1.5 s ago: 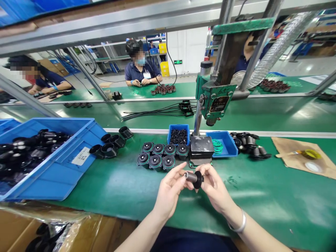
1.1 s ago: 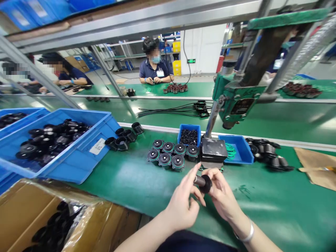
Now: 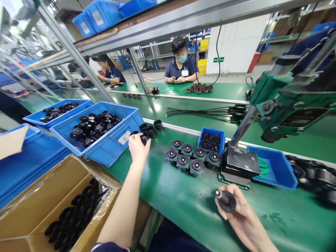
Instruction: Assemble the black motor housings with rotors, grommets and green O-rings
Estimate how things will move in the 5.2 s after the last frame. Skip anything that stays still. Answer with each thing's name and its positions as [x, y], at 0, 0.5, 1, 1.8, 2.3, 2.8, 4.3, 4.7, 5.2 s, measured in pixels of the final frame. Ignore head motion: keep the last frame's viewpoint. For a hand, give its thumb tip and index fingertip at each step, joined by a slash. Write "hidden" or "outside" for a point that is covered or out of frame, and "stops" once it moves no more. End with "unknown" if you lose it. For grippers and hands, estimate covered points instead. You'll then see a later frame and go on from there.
black rotor with metal sleeve: [226, 200] [229, 199] [227, 198] [226, 201] [226, 201] [223, 201] [226, 206] stops
black motor housing: [143, 139] [161, 177] [178, 193] [182, 194] [179, 195] [180, 199] [218, 201] [224, 206] [231, 211]
left hand: [151, 141]/[147, 136] [160, 180]/[159, 181] [179, 204]/[179, 172] [186, 207]/[182, 170] [176, 209]/[183, 178] [186, 200]/[184, 179] [217, 212]/[217, 191] [225, 208]/[226, 198] [227, 219]/[225, 196]
right hand: [235, 201]/[229, 195] [238, 201]/[232, 194] [233, 199]/[230, 197] [232, 202]/[230, 199] [233, 203]/[231, 199] [228, 204]/[228, 199] [231, 215]/[225, 208] [203, 213]/[200, 183] [272, 167]/[269, 168]

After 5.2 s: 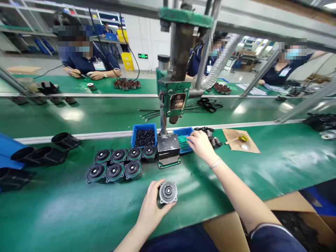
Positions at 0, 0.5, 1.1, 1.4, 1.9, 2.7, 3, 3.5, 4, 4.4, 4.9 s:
black motor housing: [168, 193] [166, 191] [169, 193] [169, 193] [170, 193] [167, 187] [150, 167] hidden hidden hidden hidden
green O-ring: hidden hidden [169, 187] [169, 188] [169, 200] [167, 189] hidden hidden hidden hidden hidden
batch of assembled black motor housings: [121, 164] [121, 164] [121, 164] [121, 164] [121, 164] [121, 164] [121, 164] [119, 167] [119, 170] [121, 171] [123, 171]
left hand: [169, 199]/[164, 181] [171, 196]/[164, 181] [161, 195]/[164, 187] [161, 194]/[164, 192] [162, 204]/[166, 204] [169, 197]/[167, 177] [151, 178]/[154, 160] [119, 166]/[119, 150] [117, 171]/[117, 156] [118, 172]/[117, 156] [118, 174]/[119, 158]
right hand: [186, 142]/[186, 143] [187, 139]/[189, 138] [177, 188]/[177, 188] [178, 190]/[178, 190] [178, 203]/[175, 202] [190, 187]/[187, 188] [162, 187]/[157, 175] [123, 174]/[128, 154] [121, 181]/[124, 157] [120, 184]/[126, 157] [119, 189]/[128, 161]

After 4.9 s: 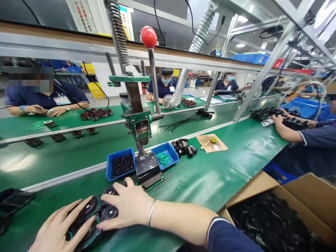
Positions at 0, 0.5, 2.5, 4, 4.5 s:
batch of assembled black motor housings: [97, 212] [133, 221] [201, 169] stops
left hand: [91, 219]/[91, 199] [128, 235]/[127, 212] [150, 218]/[151, 207] [183, 162]/[185, 160] [194, 154]/[193, 156]
right hand: [93, 235]/[102, 198] [140, 248]/[136, 208] [188, 150]/[189, 148] [146, 230]/[139, 218] [143, 238]/[134, 219]

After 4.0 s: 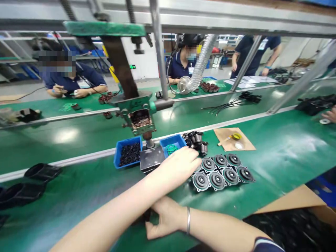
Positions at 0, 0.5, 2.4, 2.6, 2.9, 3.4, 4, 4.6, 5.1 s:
black rotor with metal sleeve: hidden hidden hidden hidden outside outside [141, 225] [146, 213] [143, 208]
black rotor with metal sleeve: hidden hidden [198, 141] [195, 149] [186, 173] [169, 192] [170, 189] stops
left hand: [196, 164]/[198, 161] [210, 151]/[208, 153] [200, 141]/[202, 141] unknown
right hand: [148, 228]/[142, 215] [144, 237]/[136, 215] [145, 239]/[136, 231] [145, 246]/[138, 232] outside/[139, 250] outside [148, 228]/[149, 219] [151, 217]/[153, 206] [148, 211]/[150, 201]

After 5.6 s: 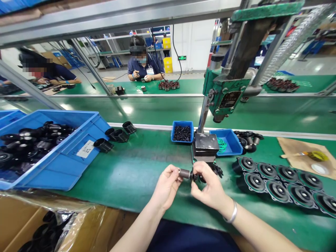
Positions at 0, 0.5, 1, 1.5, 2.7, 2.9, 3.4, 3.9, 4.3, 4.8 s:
black rotor with metal sleeve: [187, 174] [184, 175] [186, 172] [183, 179] [185, 178] [185, 179] [185, 180] [185, 185] [184, 183] [183, 183]
black motor housing: [129, 128] [129, 128] [129, 128] [129, 127] [155, 181] [155, 180] [158, 177] [173, 187] [179, 185] [181, 185]
left hand: [178, 169]/[176, 175] [176, 169]/[177, 170] [176, 179]/[177, 158] [135, 128]/[134, 127] [159, 190]/[152, 162] [156, 186]/[148, 162] [159, 175]/[155, 173] [171, 183]/[171, 177] [185, 193]/[180, 172] [188, 191]/[185, 173]
right hand: [196, 182]/[194, 177] [190, 182]/[189, 177] [193, 179]/[194, 172] [190, 184]/[190, 178] [189, 182]/[191, 176] [189, 183]/[191, 177] [189, 181]/[190, 176] [181, 190]/[185, 182] [184, 183]/[181, 180] [155, 189]/[152, 171]

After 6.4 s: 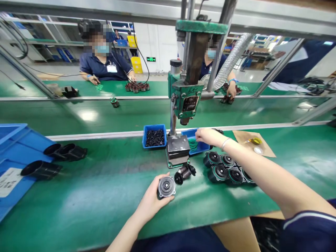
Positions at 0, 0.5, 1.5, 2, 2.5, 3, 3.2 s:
black rotor with metal sleeve: [166, 185] [166, 185] [168, 195] [173, 209] [164, 201] [189, 175] [203, 161]
black rotor with metal sleeve: [189, 169] [187, 170] [184, 171] [162, 175] [155, 157] stops
black rotor with metal sleeve: [182, 176] [181, 177] [180, 178] [165, 179] [170, 183] [231, 174] [235, 177]
black motor housing: [166, 188] [166, 188] [168, 197] [173, 210] [164, 204] [189, 177] [203, 163]
green O-ring: hidden [167, 187] [168, 197] [174, 210] [164, 203] [189, 176] [204, 162]
left hand: [172, 197]/[168, 176] [160, 190]/[163, 190] [168, 206]/[169, 184] [173, 218]/[180, 199] [165, 211]/[168, 192] [191, 186]/[190, 165] [202, 172]/[202, 155]
right hand: [197, 140]/[199, 140] [173, 188]/[174, 186] [183, 184]/[179, 169] [166, 183]/[165, 176] [169, 188]/[163, 175] [228, 176]/[232, 169] [233, 179]/[236, 173]

